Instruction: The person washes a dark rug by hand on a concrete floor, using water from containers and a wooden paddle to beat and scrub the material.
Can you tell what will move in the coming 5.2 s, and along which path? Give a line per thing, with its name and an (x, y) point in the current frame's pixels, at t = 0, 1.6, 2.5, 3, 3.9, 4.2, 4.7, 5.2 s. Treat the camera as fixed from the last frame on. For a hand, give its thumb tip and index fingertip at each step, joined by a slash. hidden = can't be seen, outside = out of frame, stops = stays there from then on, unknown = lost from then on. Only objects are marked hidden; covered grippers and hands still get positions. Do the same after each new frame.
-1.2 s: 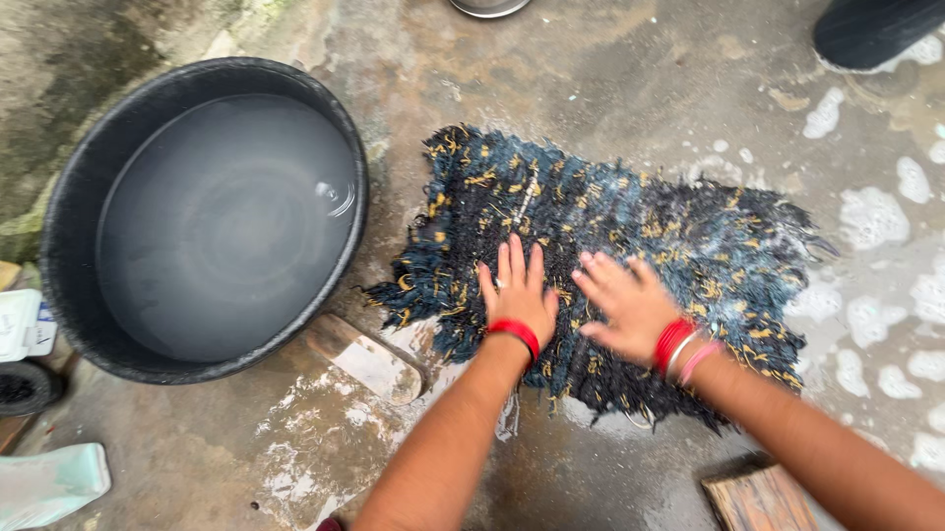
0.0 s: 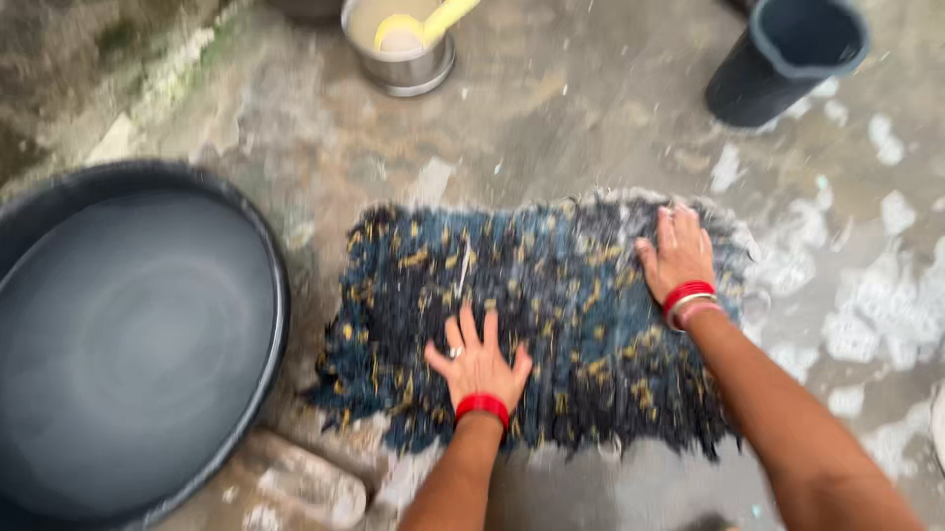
dark shaggy rug with yellow flecks: (539, 322) (559, 314) (466, 293) (541, 302) (554, 283) (550, 335) (562, 400) (565, 390)
dark blue plastic mug: (783, 62) (47, 352) outside outside (842, 344) stops
left hand: (520, 349)/(489, 317) (486, 421)/(470, 370) (465, 341)/(470, 326) (573, 339)/(576, 323) (521, 389)/(513, 340) (527, 432)/(524, 410) (536, 439)/(515, 388) (535, 428)/(514, 384)
right hand: (637, 240)/(663, 204) (205, 330)/(204, 312) (464, 440)/(483, 392) outside (548, 323)/(562, 277) (554, 351)/(573, 306) (584, 371)/(581, 319) (590, 322)/(621, 278)

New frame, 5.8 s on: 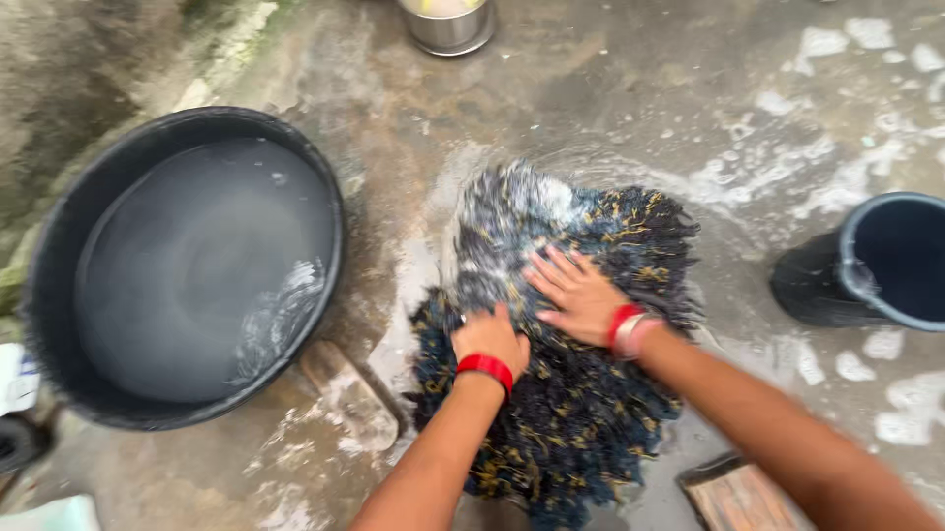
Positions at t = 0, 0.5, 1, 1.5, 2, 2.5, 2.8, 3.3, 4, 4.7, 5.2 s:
dark shaggy rug with yellow flecks: (558, 347) (564, 349) (572, 360) (566, 353) (560, 359) (566, 379) (559, 323) (578, 309) (576, 302) (575, 302) (584, 305)
left hand: (519, 333)/(496, 305) (534, 386)/(512, 377) (528, 337)/(511, 317) (510, 332)/(499, 297) (516, 334)/(500, 298) (528, 359)/(498, 321) (537, 146)/(548, 160) (533, 354)/(523, 344) (558, 379)/(533, 324) (561, 385)/(527, 331) (559, 385)/(532, 333)
right hand: (551, 294)/(551, 249) (583, 229)/(591, 205) (548, 256)/(542, 221) (566, 244)/(555, 219) (568, 232)/(584, 196) (589, 328)/(614, 287) (638, 193)/(668, 161) (601, 357)/(620, 326) (572, 275)/(570, 233) (546, 259)/(540, 217) (631, 342)/(625, 293)

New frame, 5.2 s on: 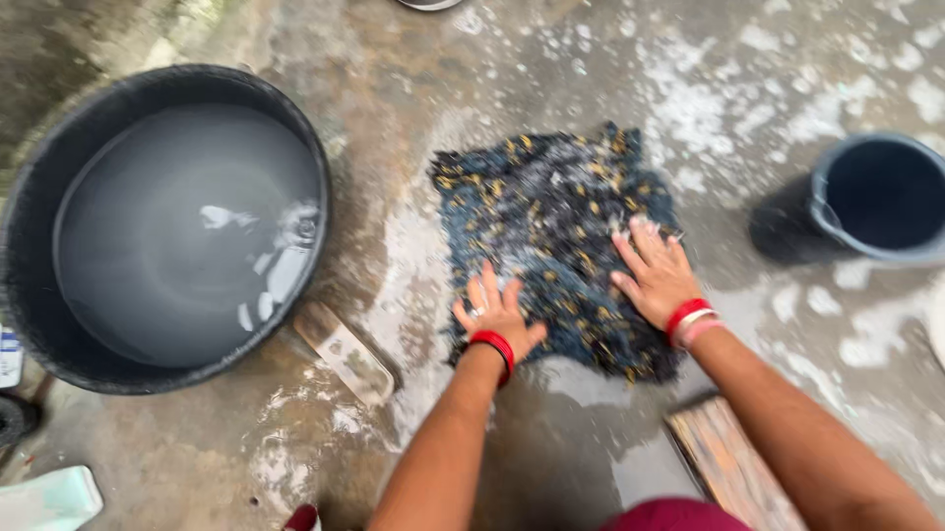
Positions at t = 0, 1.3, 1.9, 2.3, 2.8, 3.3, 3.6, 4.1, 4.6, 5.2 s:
dark shaggy rug with yellow flecks: (561, 251) (546, 261) (555, 183) (555, 230) (557, 217) (535, 212) (532, 222) stops
wooden washing paddle: (731, 465) (631, 291) (852, 9) (553, 244) (526, 235) outside (676, 20) (651, 53) (678, 59) (773, 76)
left hand: (541, 331)/(512, 283) (501, 347)/(456, 300) (527, 248)/(532, 223) (524, 365)/(536, 320) (514, 282)/(481, 270) (527, 310)/(515, 252) (520, 329)/(499, 279) (501, 341)/(500, 279) (505, 347)/(501, 278) (521, 317)/(480, 280)
right hand: (608, 286)/(600, 238) (665, 403)/(704, 330) (735, 224)/(808, 159) (590, 319)/(626, 259) (571, 318)/(604, 257) (651, 232)/(747, 162) (636, 241)/(685, 180) (645, 260)/(706, 189) (661, 254)/(719, 181) (674, 227)/(769, 161)

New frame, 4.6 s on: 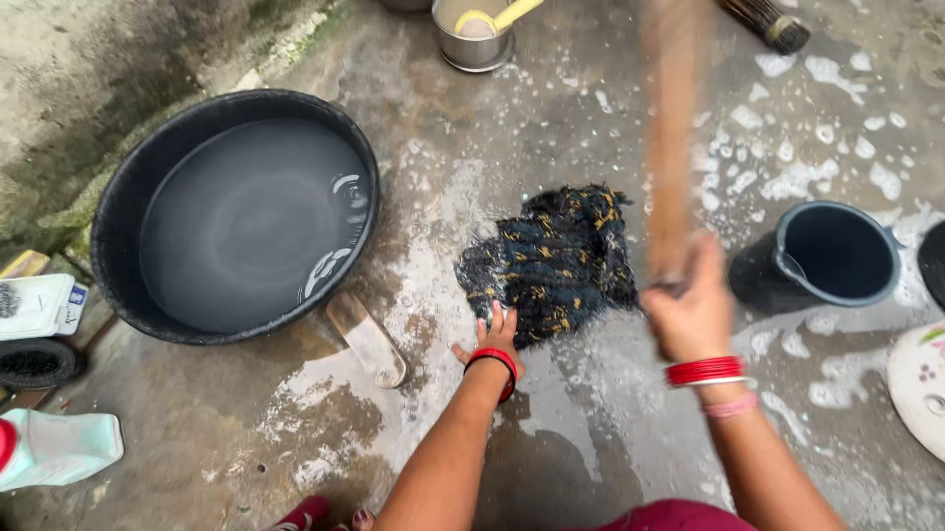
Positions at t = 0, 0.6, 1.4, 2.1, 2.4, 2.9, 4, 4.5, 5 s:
dark shaggy rug with yellow flecks: (554, 265) (550, 266) (506, 260) (507, 276) (510, 290) (518, 279) (512, 221) (487, 296) (484, 283)
wooden washing paddle: (673, 140) (750, 159) (592, 239) (485, 294) (651, 211) (643, 213) (681, 139) (507, 271) (499, 284)
left hand: (510, 370)/(513, 310) (528, 345)/(495, 308) (537, 318)/(519, 276) (493, 369)/(477, 339) (489, 368)/(471, 341) (497, 363)/(475, 337) (496, 216)/(473, 178) (512, 373)/(464, 312) (518, 373)/(467, 310)
right hand: (655, 295)/(705, 241) (668, 275)/(745, 228) unknown

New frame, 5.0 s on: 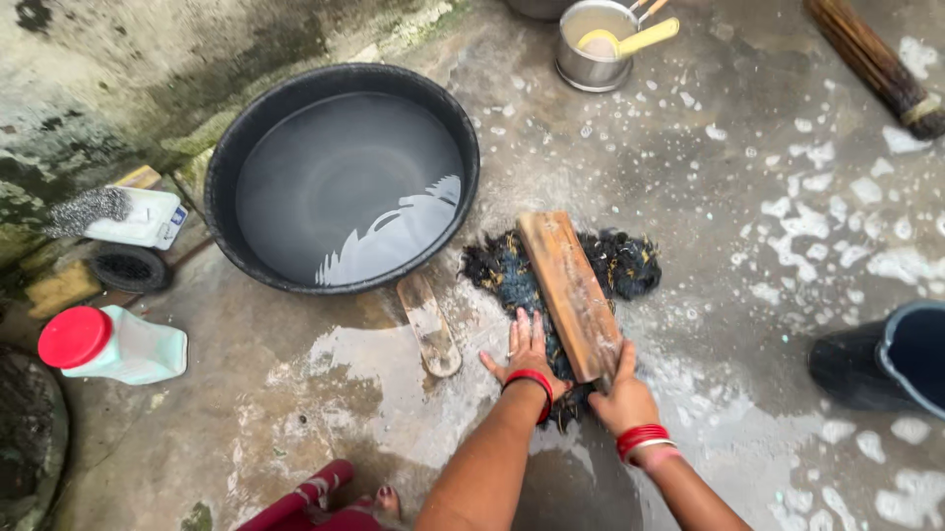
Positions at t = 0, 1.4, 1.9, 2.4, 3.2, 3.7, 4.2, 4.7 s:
dark shaggy rug with yellow flecks: (554, 295) (575, 268) (566, 316) (564, 297) (570, 304) (588, 308) (607, 310) (614, 290)
wooden washing paddle: (573, 299) (782, 133) (578, 304) (587, 299) (836, 158) (687, 214) (906, 195) (898, 180)
left hand: (571, 393)/(533, 317) (574, 265)/(563, 247) (572, 403)/(542, 342) (576, 397)/(541, 335) (560, 380)/(528, 336) (579, 248)/(572, 250) (592, 373)/(582, 321) (552, 320)/(528, 242)
right hand: (595, 390)/(637, 333) (736, 303)/(764, 245) (602, 391)/(630, 321) (605, 402)/(637, 335) (740, 311)/(816, 245) (675, 343)/(714, 283) (800, 323)/(890, 282) (774, 303)/(889, 246)

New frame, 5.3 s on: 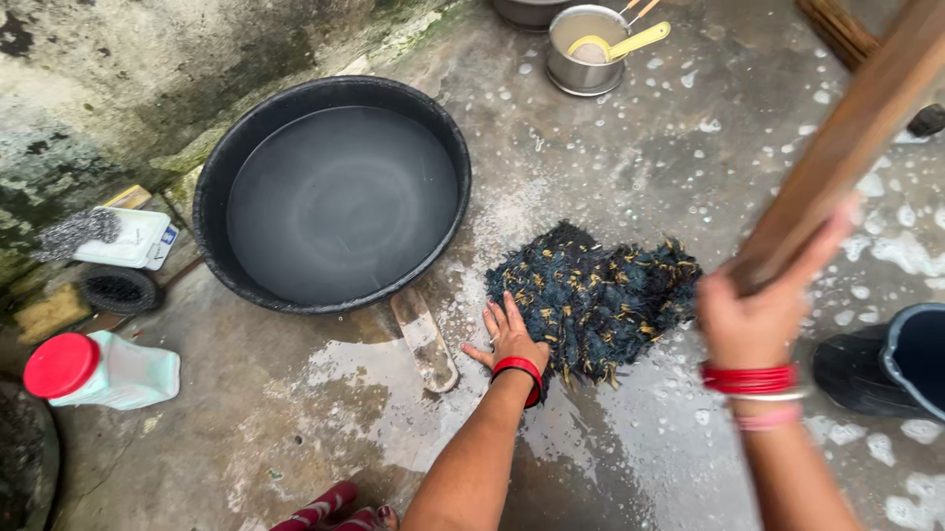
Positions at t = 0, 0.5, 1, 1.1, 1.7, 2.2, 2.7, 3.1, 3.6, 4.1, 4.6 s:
dark shaggy rug with yellow flecks: (594, 302) (616, 298) (598, 303) (597, 316) (591, 301) (593, 310) (625, 348) (586, 387) (595, 336) (579, 301) (583, 301)
wooden washing paddle: (842, 148) (793, 116) (608, 316) (610, 314) (597, 242) (607, 305) outside (643, 315) (674, 281) (611, 262) (600, 284)
left hand: (542, 354)/(503, 294) (562, 238)/(522, 212) (586, 387)/(544, 326) (580, 400)/(544, 336) (566, 392)/(542, 333) (579, 368)/(544, 329) (591, 410)/(603, 333) (555, 419)/(516, 363) (562, 403)/(572, 339) (515, 362)/(496, 305) (576, 353)/(537, 291)
right hand: (711, 294)/(798, 243) (739, 278)/(789, 205) (645, 408)/(679, 347) (633, 417)/(655, 348) (632, 367)/(652, 293) (632, 423)/(656, 358) (896, 355)/outside (674, 453)/(701, 378) (692, 423)/(731, 353) (633, 373)/(664, 303) (626, 394)/(648, 328)

